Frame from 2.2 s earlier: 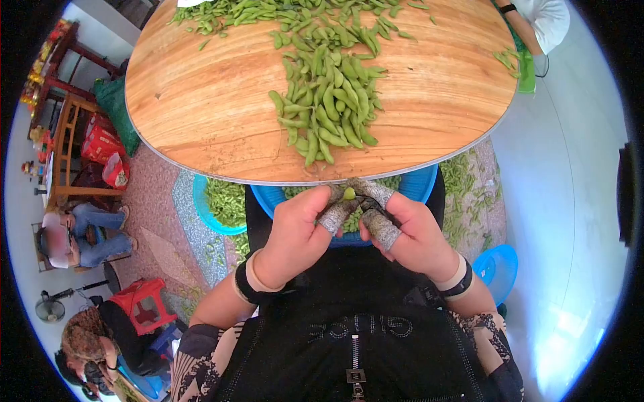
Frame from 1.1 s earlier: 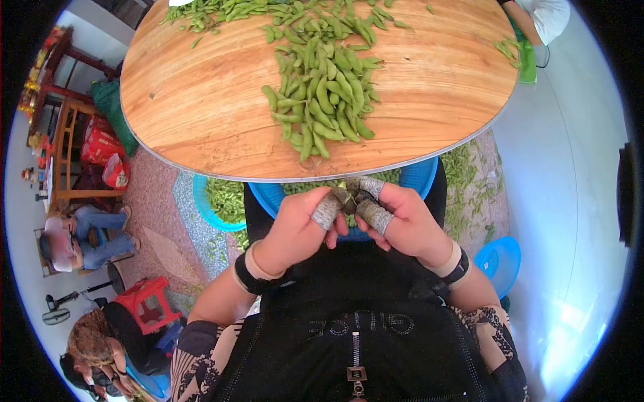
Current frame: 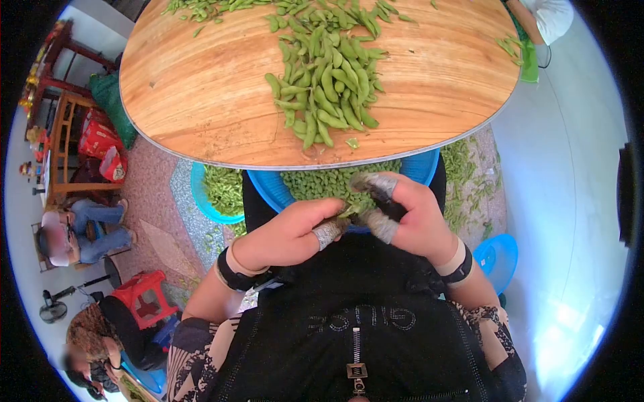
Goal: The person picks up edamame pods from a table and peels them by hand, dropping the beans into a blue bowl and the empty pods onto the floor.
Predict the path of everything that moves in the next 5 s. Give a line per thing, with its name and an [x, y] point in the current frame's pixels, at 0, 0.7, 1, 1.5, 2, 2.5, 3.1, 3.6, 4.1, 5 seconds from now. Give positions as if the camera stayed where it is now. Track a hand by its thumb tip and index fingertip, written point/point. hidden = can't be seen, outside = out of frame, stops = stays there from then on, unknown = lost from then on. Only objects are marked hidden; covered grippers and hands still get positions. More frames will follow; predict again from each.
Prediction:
small black snips: [388, 206] [374, 186] [379, 184] [382, 181] [365, 186] [377, 184] [374, 181] [375, 194] [373, 191] [395, 192]
green edamame pod: hidden [327, 167] [346, 206] [344, 198] [342, 180] [344, 182] [354, 206] [348, 200] [339, 207] hidden
left hand: [341, 228]/[348, 226] [323, 182]/[335, 180] [336, 194]/[350, 194] [328, 193]/[351, 199] [334, 193]/[339, 183] [323, 187]/[341, 189] [337, 222]/[342, 214] [337, 218]/[339, 212] [334, 219]/[342, 221] [287, 174]/[292, 155]
right hand: [364, 211]/[362, 189] [357, 206]/[353, 172] [358, 197]/[352, 179] [359, 201]/[349, 179] [363, 204]/[345, 174] [371, 193]/[357, 174] [358, 189]/[358, 196] [361, 194]/[362, 191] [351, 206]/[349, 198] [369, 208]/[366, 191]

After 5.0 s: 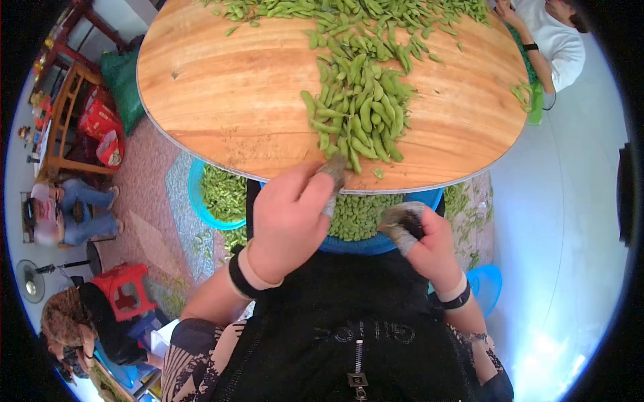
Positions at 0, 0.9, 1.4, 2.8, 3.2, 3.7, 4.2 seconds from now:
small black snips: [412, 222] [431, 215] [431, 199] [401, 215] [398, 216] [396, 224] [392, 238]
green edamame pod: hidden [357, 131] [390, 218] [381, 206] [382, 213] [376, 212] [371, 250]
green edamame pod: hidden [356, 160] [356, 267] hidden [346, 257] [340, 259] [338, 281]
left hand: [319, 195]/[329, 178] [344, 141]/[354, 118] [378, 208]/[393, 214] [369, 218]/[370, 214] [367, 224]/[371, 226] [357, 228]/[363, 221] [354, 261]/[363, 263]
right hand: [387, 235]/[385, 219] [417, 215]/[420, 195] [407, 205]/[402, 190] [396, 226]/[379, 202] [393, 228]/[373, 209] [391, 234]/[375, 218] [376, 254]/[373, 238]

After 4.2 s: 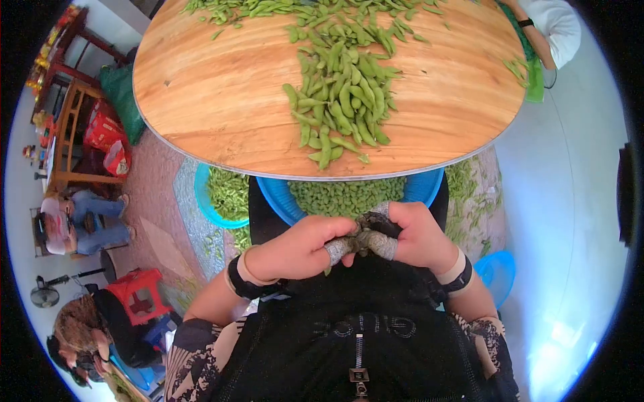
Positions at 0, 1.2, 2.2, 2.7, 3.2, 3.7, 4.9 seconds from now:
small black snips: [381, 224] [373, 199] [373, 195] [368, 197] [366, 199] [389, 194] [394, 194]
green edamame pod: [325, 150] [325, 150] [346, 182] [353, 194] [351, 199] [359, 210] hidden
left hand: [342, 249]/[352, 250] [289, 184]/[284, 166] [339, 207]/[346, 189] [339, 211]/[336, 198] [341, 215]/[337, 203] [346, 216]/[354, 220] [346, 200]/[364, 186]
right hand: [366, 241]/[362, 224] [366, 210]/[367, 200] [367, 205]/[356, 189] [367, 211]/[346, 189] [364, 212]/[349, 206] [380, 204]/[370, 203] [378, 199]/[377, 205]

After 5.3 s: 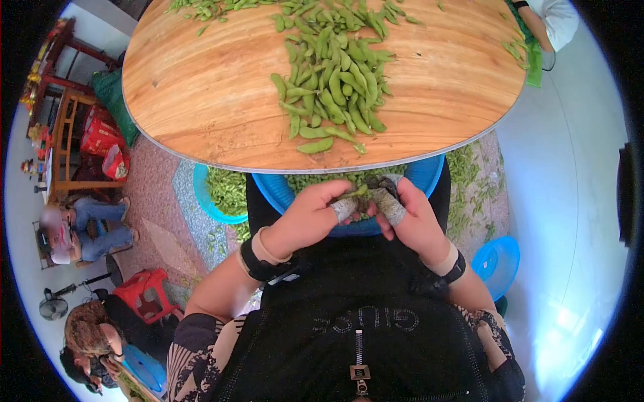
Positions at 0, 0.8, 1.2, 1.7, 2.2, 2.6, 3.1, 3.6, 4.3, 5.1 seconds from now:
small black snips: [388, 187] [374, 208] [383, 202] [372, 194] [373, 204] [357, 191] [360, 189] [361, 195] [377, 204] [360, 207]
green edamame pod: [359, 193] [358, 208] [355, 205] [234, 200] hidden hidden hidden hidden hidden hidden
plump green edamame pod: [316, 146] [316, 146] [316, 146] [316, 146] [324, 148] [337, 179] [343, 182] [345, 194] [353, 217] [347, 218]
left hand: [356, 207]/[364, 205] [349, 216]/[356, 219] [350, 205]/[354, 215] [242, 209]/[242, 190] [295, 177]/[306, 150] [304, 204]/[314, 176] [330, 205]/[335, 195] [339, 216]/[339, 207] [341, 223]/[354, 236] [333, 228]/[340, 233]
right hand: [377, 199]/[370, 193] [376, 223]/[358, 204] [366, 213]/[366, 191] [363, 203]/[359, 187] [365, 216]/[363, 199] [356, 214]/[346, 194] [360, 211]/[344, 184] [358, 207]/[339, 197] [356, 226]/[354, 211] [357, 221]/[357, 204]

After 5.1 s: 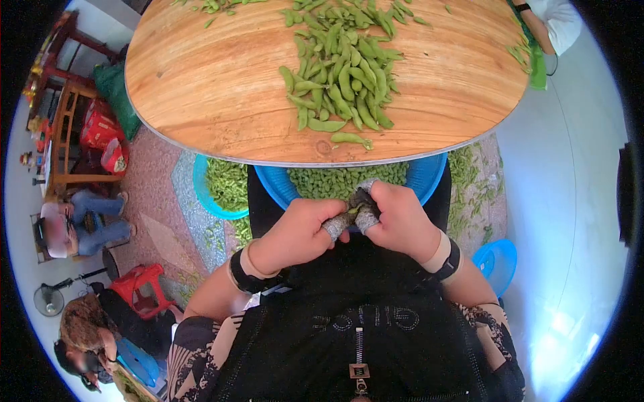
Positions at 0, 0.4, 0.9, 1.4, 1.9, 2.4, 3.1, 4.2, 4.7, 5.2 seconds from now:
small black snips: [365, 202] [382, 200] [377, 187] [374, 151] [388, 188] [371, 192] [365, 190] [369, 193] [379, 194] [359, 202]
slender green edamame pod: [349, 139] [349, 139] [349, 139] [345, 136] [334, 160] [347, 180] [348, 189] [350, 186] [361, 200] [309, 196]
left hand: [339, 222]/[346, 228] [329, 212]/[331, 207] [354, 229]/[357, 222] [230, 194]/[223, 197] [335, 183]/[348, 182] [336, 199]/[346, 195] [327, 206]/[346, 212] [339, 200]/[338, 191] [339, 223]/[347, 209] [294, 218]/[298, 205]
right hand: [362, 216]/[363, 199] [373, 206]/[375, 189] [361, 200]/[353, 197] [369, 165]/[374, 143] [359, 199]/[368, 164] [368, 219]/[352, 178] [364, 205]/[342, 187] [366, 204]/[349, 195] [356, 210]/[362, 190] [367, 213]/[364, 196]

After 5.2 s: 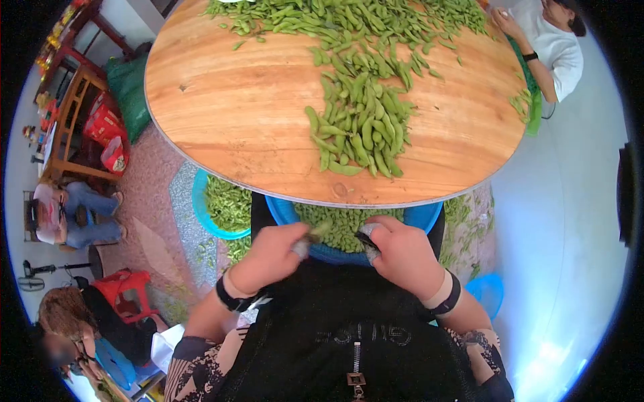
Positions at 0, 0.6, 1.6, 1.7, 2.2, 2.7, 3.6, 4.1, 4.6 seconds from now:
small black snips: [366, 240] [375, 205] [391, 239] [395, 232] [384, 233] [383, 233] [406, 267] [392, 233] [387, 238]
broad green edamame pod: [345, 169] [349, 204] [363, 240] [365, 230] [364, 225] [363, 225] [365, 241] [365, 234] [364, 228]
left hand: [304, 249]/[309, 238] [318, 231]/[328, 219] [353, 243]/[359, 254] [357, 244]/[365, 250] [352, 241]/[358, 231] [346, 238]/[351, 229] [356, 243]/[368, 231] [359, 237]/[363, 228] [354, 241]/[361, 235]
right hand: [373, 250]/[372, 235] [362, 221]/[363, 203] [383, 246]/[378, 227] [384, 240]/[383, 215] [381, 246]/[368, 227] [381, 246]/[365, 227] [393, 229]/[374, 228] [392, 252]/[379, 226] [386, 249]/[372, 221]

